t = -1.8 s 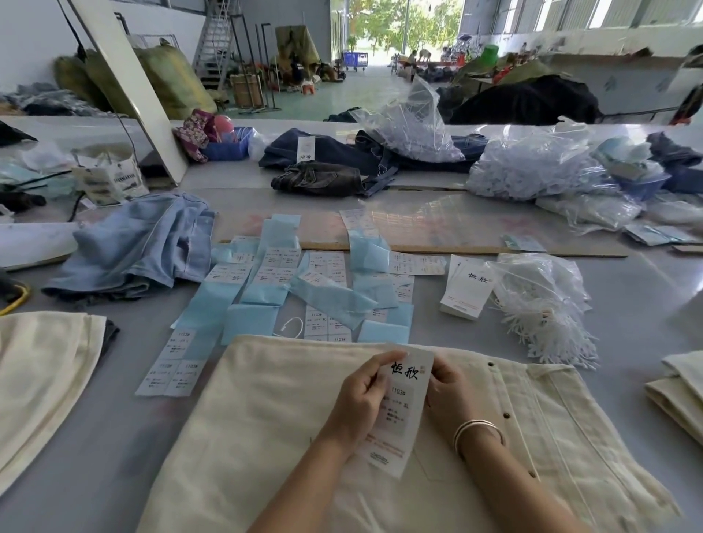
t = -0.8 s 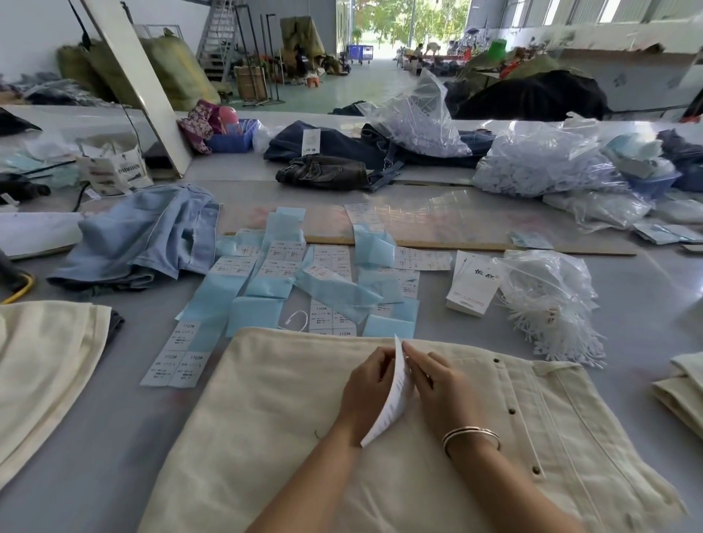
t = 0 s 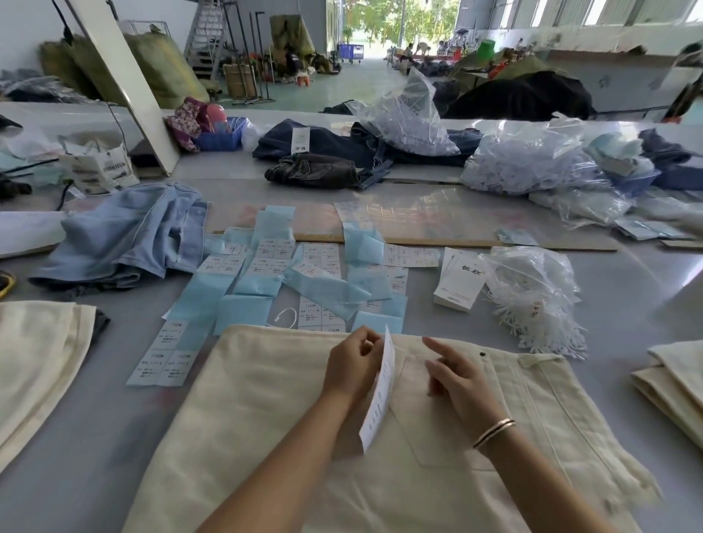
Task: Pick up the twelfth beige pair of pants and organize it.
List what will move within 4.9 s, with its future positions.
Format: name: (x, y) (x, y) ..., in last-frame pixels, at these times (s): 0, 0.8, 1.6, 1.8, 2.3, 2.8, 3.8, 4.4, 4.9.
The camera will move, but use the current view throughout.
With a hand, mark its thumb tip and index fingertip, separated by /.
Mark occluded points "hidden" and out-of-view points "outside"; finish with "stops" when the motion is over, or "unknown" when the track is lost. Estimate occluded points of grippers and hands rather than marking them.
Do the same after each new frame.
white paper hang tag: (378, 390) (453, 415) (520, 409) (518, 413) (499, 418) (496, 421) (526, 409) (494, 415) (495, 417)
white tag string: hidden (491, 349) (534, 358) (530, 357) (521, 360) (521, 362) (544, 337) (488, 346) (487, 348)
left hand: (386, 340)/(386, 351) (485, 340)/(483, 353) (527, 345)/(521, 350) (529, 353)/(521, 358) (514, 351)/(523, 352) (520, 355)/(522, 355) (527, 345)/(535, 334) (475, 351)/(477, 341) (473, 350)/(473, 343)
right hand: (427, 361)/(421, 340) (486, 354)/(484, 358) (537, 364)/(538, 379) (532, 359)/(529, 365) (529, 358)/(528, 356) (528, 359)/(526, 354) (570, 344)/(562, 331) (497, 342)/(494, 340) (495, 347)/(491, 344)

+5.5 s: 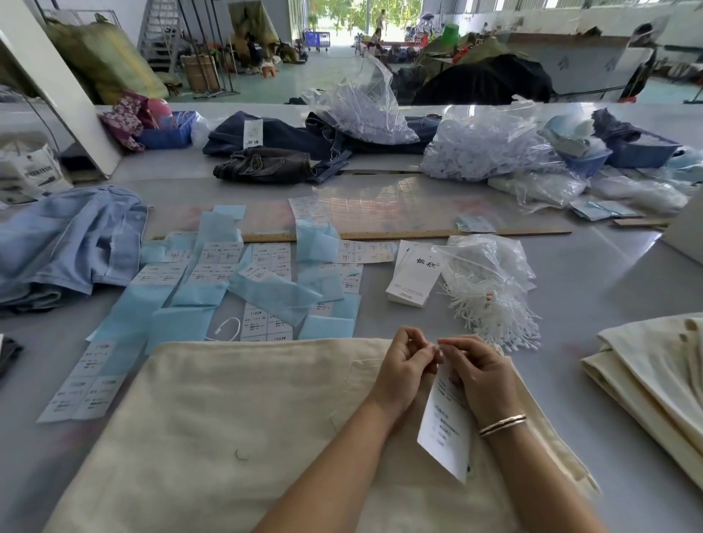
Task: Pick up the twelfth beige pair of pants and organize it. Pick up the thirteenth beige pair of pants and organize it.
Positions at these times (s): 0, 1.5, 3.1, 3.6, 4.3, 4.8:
beige pants: (319, 451) hidden hidden hidden hidden (622, 411)

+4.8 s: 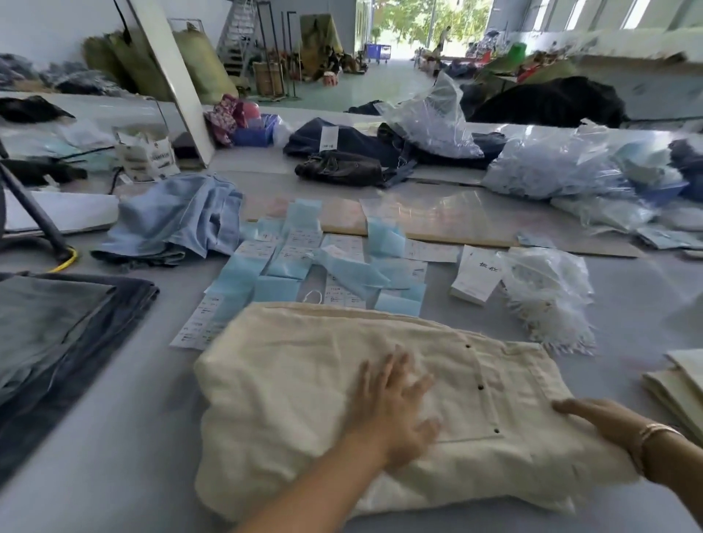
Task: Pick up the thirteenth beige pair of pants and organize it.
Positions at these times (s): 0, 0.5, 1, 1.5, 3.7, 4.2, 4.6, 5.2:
beige pants: (384, 407) (326, 412) (326, 416) (328, 417) (381, 417) (372, 401) stops
left hand: (436, 410)/(429, 366) (372, 352)/(404, 356) (368, 367)/(402, 368) (390, 373)/(396, 367) (429, 402)/(427, 357) (427, 424)/(423, 390) (426, 423)/(424, 391) (402, 353)/(412, 350)
right hand: (554, 413)/(563, 435) (357, 358)/(368, 348) (389, 365)/(382, 350) (411, 371)/(416, 369) (605, 413)/(592, 399) (457, 287)/(468, 283) (474, 281)/(472, 286) (481, 256)/(486, 261)

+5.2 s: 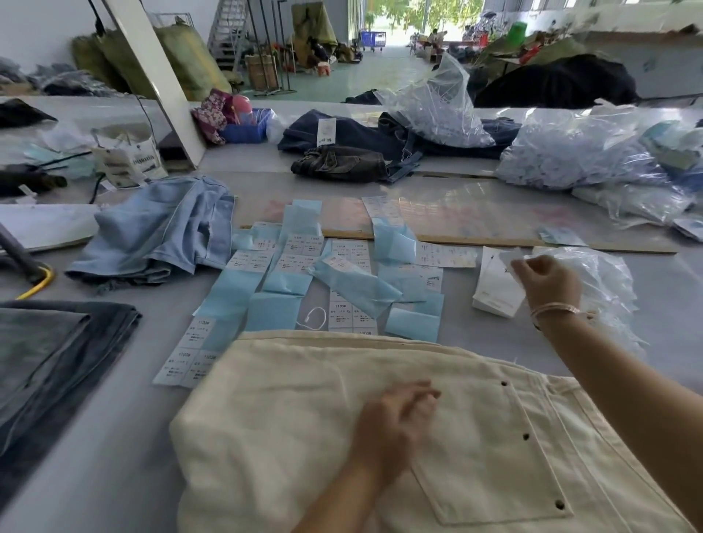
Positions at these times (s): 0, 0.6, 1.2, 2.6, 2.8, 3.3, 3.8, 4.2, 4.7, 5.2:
white paper hang tag: (516, 269) (346, 342) (357, 323) (388, 362) (398, 385) (386, 381) (385, 382) (423, 397) stops
blue sticker backing strip: (357, 285) (357, 285) (341, 278) (333, 271) stops
clear bag of white tag strings: (599, 295) (599, 295) (599, 295) (599, 295) (599, 295) (599, 295) (599, 295) (599, 295) (585, 295) (578, 306)
small white label sticker: hidden hidden hidden (436, 308) (406, 364) (391, 383) (390, 387) hidden hidden hidden
left hand: (425, 389)/(437, 383) (343, 304)/(345, 313) (349, 305)/(352, 296) (356, 334)/(370, 339) (363, 359)/(377, 358) (356, 358)/(364, 353) (385, 366)/(379, 359) (426, 370)/(400, 314) (421, 379)/(414, 365) (421, 378)/(414, 369)
right hand: (510, 264)/(515, 270) (374, 293)/(372, 294) (343, 270)/(350, 278) (468, 316)/(458, 322) (425, 373)/(417, 359) (401, 388)/(394, 373) (388, 446)/(382, 428) (533, 342)/(524, 336) (545, 306)/(541, 304) (570, 277)/(578, 271)

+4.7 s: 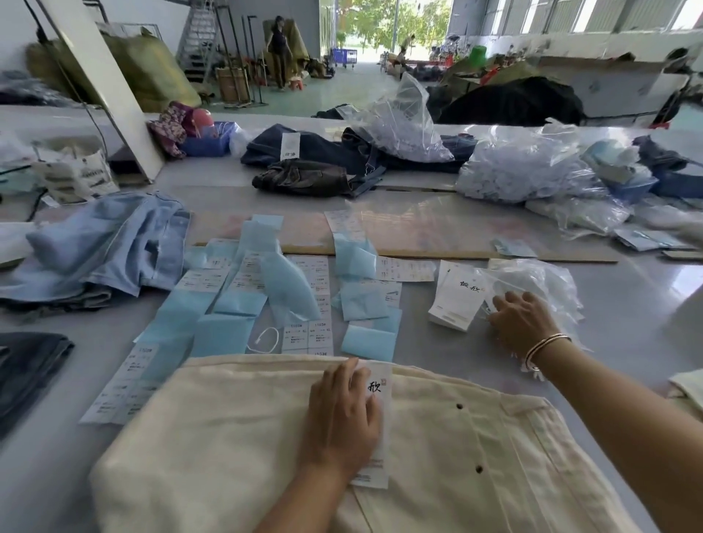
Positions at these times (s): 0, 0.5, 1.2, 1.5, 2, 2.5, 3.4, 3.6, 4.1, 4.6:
clear bag of white tag strings: (536, 306) (530, 317) (527, 315) (517, 308) (531, 307) (524, 309) (532, 311) stops
white tag string: hidden hidden hidden hidden hidden hidden (530, 306) (494, 325) (455, 365) (416, 404)
left hand: (373, 401)/(368, 386) (373, 399)/(368, 390) (373, 400)/(369, 388) (373, 399)/(369, 387) (373, 398)/(369, 387) (372, 388)/(376, 358) (523, 341)/(534, 315) (468, 338)/(489, 329) (383, 374)/(355, 356) (406, 411)/(391, 383)
right hand: (498, 318)/(495, 316) (519, 289)/(527, 283) (540, 286)/(542, 292) (518, 271)/(510, 287) (525, 308)/(504, 302) (522, 279)/(508, 283) (549, 294)/(544, 305) (503, 323)/(505, 342) (409, 413)/(411, 405) (417, 392)/(416, 396)

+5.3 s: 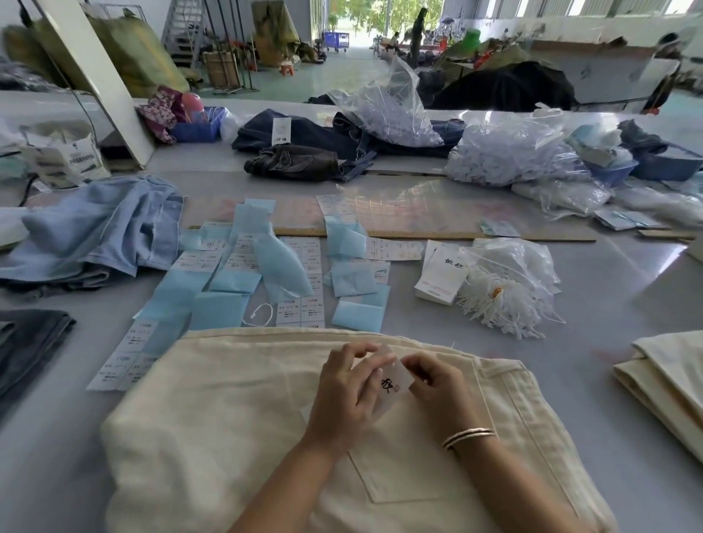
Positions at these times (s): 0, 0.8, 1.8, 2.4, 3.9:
white paper hang tag: (368, 393) (382, 399) (490, 443) (486, 444) (465, 401)
white tag string: (404, 365) hidden (496, 378) (489, 366) (490, 352)
left hand: (379, 364)/(394, 351) (395, 361)/(394, 364) (492, 357)/(489, 360) (485, 354)/(484, 359) (465, 343)/(469, 333)
right hand: (399, 375)/(393, 371) (413, 357)/(414, 341) (502, 379)/(506, 395) (492, 364)/(489, 366) (505, 352)/(499, 352)

